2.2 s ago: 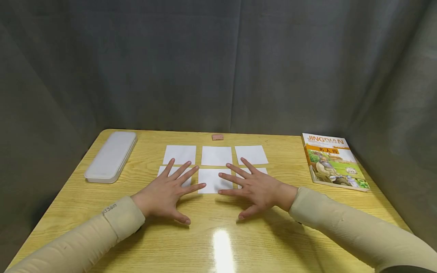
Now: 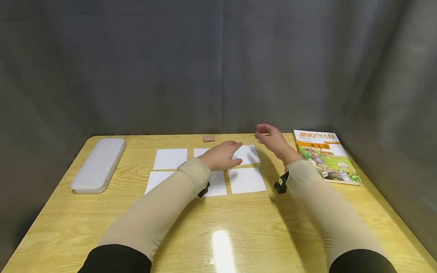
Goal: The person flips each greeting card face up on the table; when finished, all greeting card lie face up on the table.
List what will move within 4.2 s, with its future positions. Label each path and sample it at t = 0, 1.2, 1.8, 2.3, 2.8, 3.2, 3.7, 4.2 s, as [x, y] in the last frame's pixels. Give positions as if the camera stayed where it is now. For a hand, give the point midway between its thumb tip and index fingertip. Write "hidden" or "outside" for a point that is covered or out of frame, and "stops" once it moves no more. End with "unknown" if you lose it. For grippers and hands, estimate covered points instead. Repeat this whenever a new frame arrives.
greeting card with plum blossom branch: [244, 155] [243, 151] [242, 146] [242, 145] [243, 149] [242, 158] [237, 156] [234, 133]
left hand: [242, 151] [238, 162] [224, 148] [228, 142] [226, 143] [230, 149] [229, 147] [226, 140]
right hand: [255, 131] [255, 149] [255, 144] [257, 143] [255, 145] [250, 148] [249, 149] [245, 147]

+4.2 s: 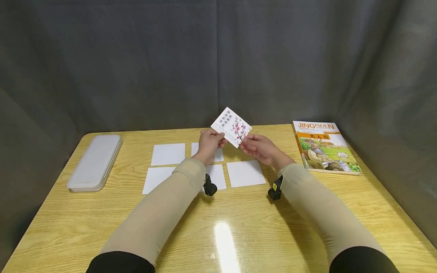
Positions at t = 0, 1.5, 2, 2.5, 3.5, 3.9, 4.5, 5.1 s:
greeting card with plum blossom branch: [231, 127] [242, 148] stops
greeting card with four red characters: [207, 152] [207, 152] [207, 152] [207, 152] [206, 147] [208, 141] [210, 139] [209, 143]
left hand: [224, 135] [238, 161] [217, 145] [212, 158] [206, 151] [194, 146] [196, 139] [191, 134]
right hand: [243, 140] [255, 148] [245, 139] [222, 145] [220, 144] [224, 138] stops

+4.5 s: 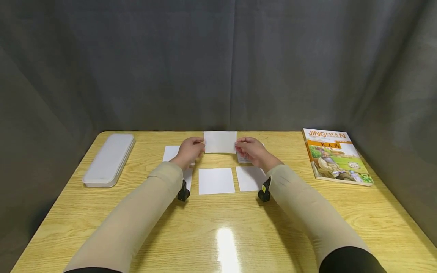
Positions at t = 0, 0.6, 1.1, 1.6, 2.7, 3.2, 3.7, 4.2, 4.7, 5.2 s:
greeting card with four red characters: [221, 143] [219, 146] [215, 169] [216, 141] [218, 154] stops
greeting card with pink carnations: [177, 155] [177, 155] [177, 155] [177, 155] [177, 155] [177, 155] [177, 155] [177, 155] [182, 152] [183, 145]
left hand: [206, 141] [202, 137] [214, 146] [202, 137] [217, 160] [216, 160] [186, 154] [186, 160] [185, 156] [174, 145]
right hand: [235, 143] [235, 145] [225, 153] [229, 142] [231, 147] [229, 143] [202, 147] [194, 149] [195, 149] [199, 146]

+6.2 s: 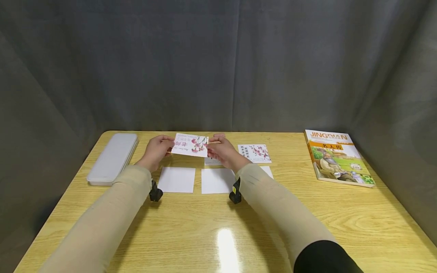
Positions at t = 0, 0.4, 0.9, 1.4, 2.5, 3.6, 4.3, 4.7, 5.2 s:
greeting card with pink carnations: [190, 145] [191, 165] [189, 143] [188, 139] [184, 152] stops
greeting card with six red characters: [176, 180] [176, 180] [176, 180] [176, 180] [176, 180] [176, 180] [176, 180] [175, 176] [179, 168]
left hand: [177, 140] [188, 146] [178, 141] [175, 142] [188, 157] [183, 183] [184, 183] [184, 179] [170, 163]
right hand: [208, 144] [203, 150] [205, 143] [205, 144] [199, 148] [197, 171] [194, 169] [194, 166] [198, 164]

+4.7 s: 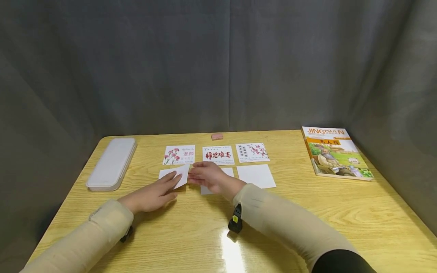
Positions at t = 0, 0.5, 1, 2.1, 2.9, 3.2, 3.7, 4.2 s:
greeting card with six red characters: [174, 177] [178, 169] [179, 166] [182, 172] [182, 184] [182, 156] [179, 171] [177, 178]
left hand: [183, 181] [169, 165] [166, 163] [172, 163] [184, 163] [171, 150] [170, 160] [188, 178]

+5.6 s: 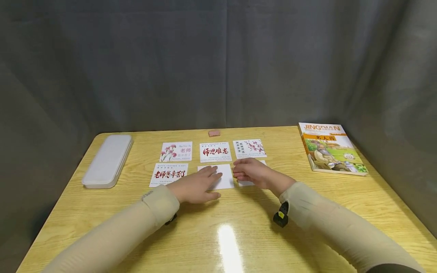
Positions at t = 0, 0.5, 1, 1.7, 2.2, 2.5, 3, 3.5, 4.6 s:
greeting card with six red characters: [216, 177] [216, 177] [217, 172] [217, 163] [217, 162] [216, 159] [216, 159] [216, 182] [215, 171]
left hand: [221, 181] [222, 184] [224, 177] [201, 160] [200, 159] [199, 158] [200, 158] [207, 159] [199, 164]
right hand: [234, 165] [230, 166] [231, 162] [234, 157] [234, 157] [233, 157] [234, 156] [227, 163] [231, 164]

